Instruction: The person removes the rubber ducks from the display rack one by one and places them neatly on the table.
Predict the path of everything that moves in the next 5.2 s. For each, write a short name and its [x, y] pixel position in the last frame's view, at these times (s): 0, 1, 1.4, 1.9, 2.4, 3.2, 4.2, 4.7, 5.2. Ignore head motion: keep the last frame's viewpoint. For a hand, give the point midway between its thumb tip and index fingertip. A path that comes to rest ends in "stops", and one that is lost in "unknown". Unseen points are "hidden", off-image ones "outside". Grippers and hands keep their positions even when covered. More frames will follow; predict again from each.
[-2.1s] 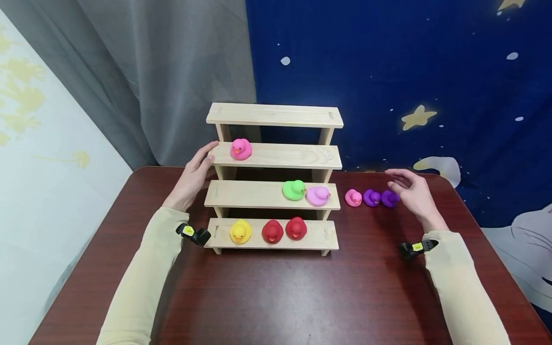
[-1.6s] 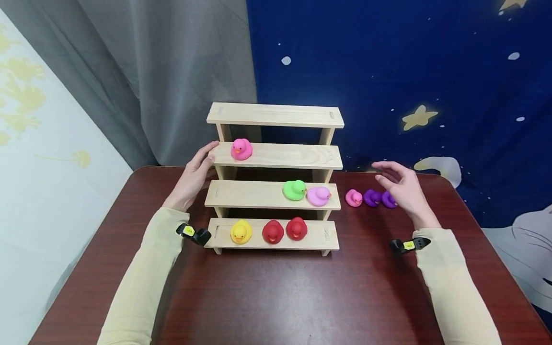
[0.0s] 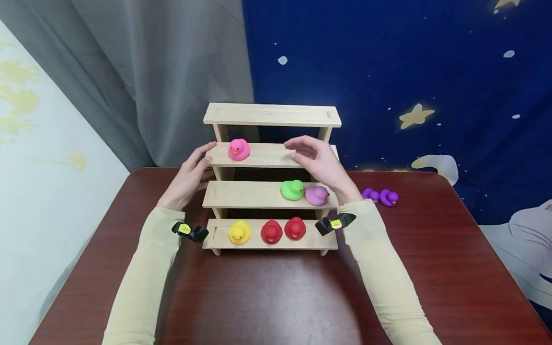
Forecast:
pink rubber duck: [239, 149] [239, 149] [237, 150] [237, 152] [240, 154] [263, 156] [301, 156] [321, 157] [342, 157]
right hand: [283, 150] [243, 141] [232, 144] [229, 146] [233, 148] [258, 150] [299, 150] [321, 151] [342, 151]

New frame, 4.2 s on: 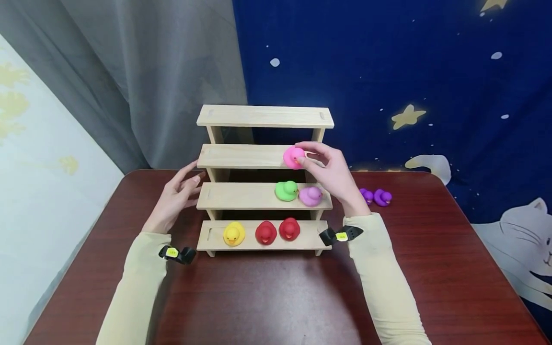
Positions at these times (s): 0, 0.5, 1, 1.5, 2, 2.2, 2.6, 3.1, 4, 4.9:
pink rubber duck: [294, 157] [314, 157] [334, 158] [351, 159] [362, 166] [365, 172] [373, 181] [384, 189] [405, 193] [399, 198]
left hand: [194, 170] [201, 182] [202, 188] stops
right hand: [292, 151] [313, 151] [334, 151] [351, 153] [363, 161] [365, 166] [373, 177] [384, 184] [406, 188] [401, 194]

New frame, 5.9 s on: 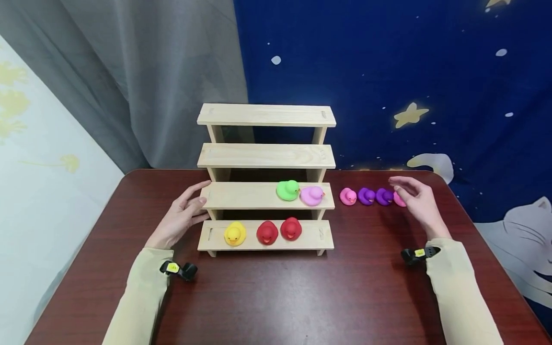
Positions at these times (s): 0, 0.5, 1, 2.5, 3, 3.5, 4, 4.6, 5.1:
light purple rubber duck: [312, 196] [312, 196] [312, 196] [314, 196] [321, 195] [336, 194] [349, 196] [356, 204] [355, 210]
right hand: [389, 183] [368, 181] [346, 181] [312, 193] [322, 193] [336, 193] [349, 193] [356, 201] [353, 207]

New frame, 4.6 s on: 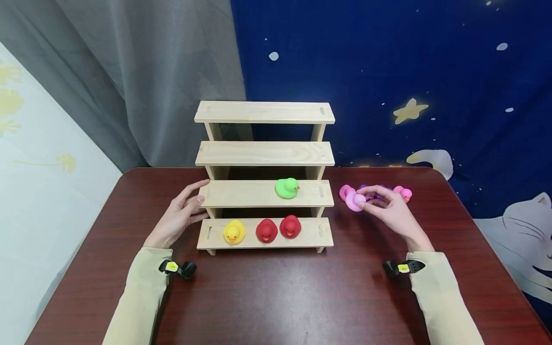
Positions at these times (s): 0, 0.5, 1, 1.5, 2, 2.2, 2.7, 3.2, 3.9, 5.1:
right hand: [355, 198] [353, 204] [351, 208] [352, 210] [354, 205] [354, 203] [346, 195] [326, 192] [290, 180] [288, 187]

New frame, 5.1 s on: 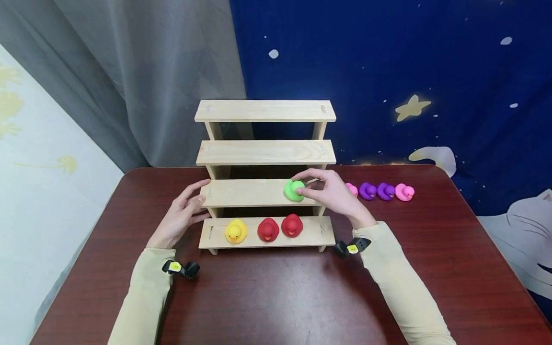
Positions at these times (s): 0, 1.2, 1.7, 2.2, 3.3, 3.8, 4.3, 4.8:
green rubber duck: [295, 190] [335, 192] [353, 197] [366, 200] [376, 207] stops
right hand: [289, 186] [334, 188] [351, 192] [364, 196] [373, 204] [373, 206] [373, 207] [377, 201]

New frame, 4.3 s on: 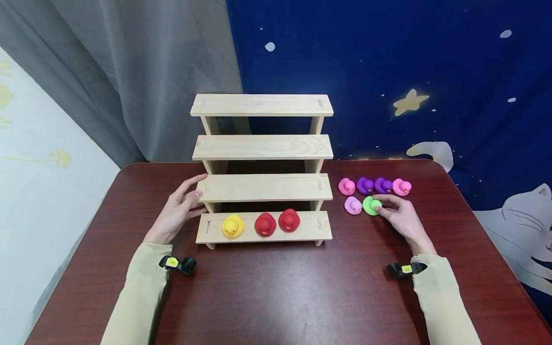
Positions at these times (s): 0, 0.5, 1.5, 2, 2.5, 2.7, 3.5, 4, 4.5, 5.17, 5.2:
red rubber duck: [289, 220] [289, 220] [289, 220] [289, 220] [289, 220] [289, 220] [287, 221] [289, 222] [305, 223] [341, 212] [343, 211]
left hand: [198, 182] [197, 183] [187, 199] [191, 208] [194, 219] [197, 224] [202, 227] stops
right hand: [370, 202] [374, 196] [348, 201] [326, 209] [303, 218] [297, 220] [282, 222] [286, 223] [304, 223] [344, 213] [346, 212]

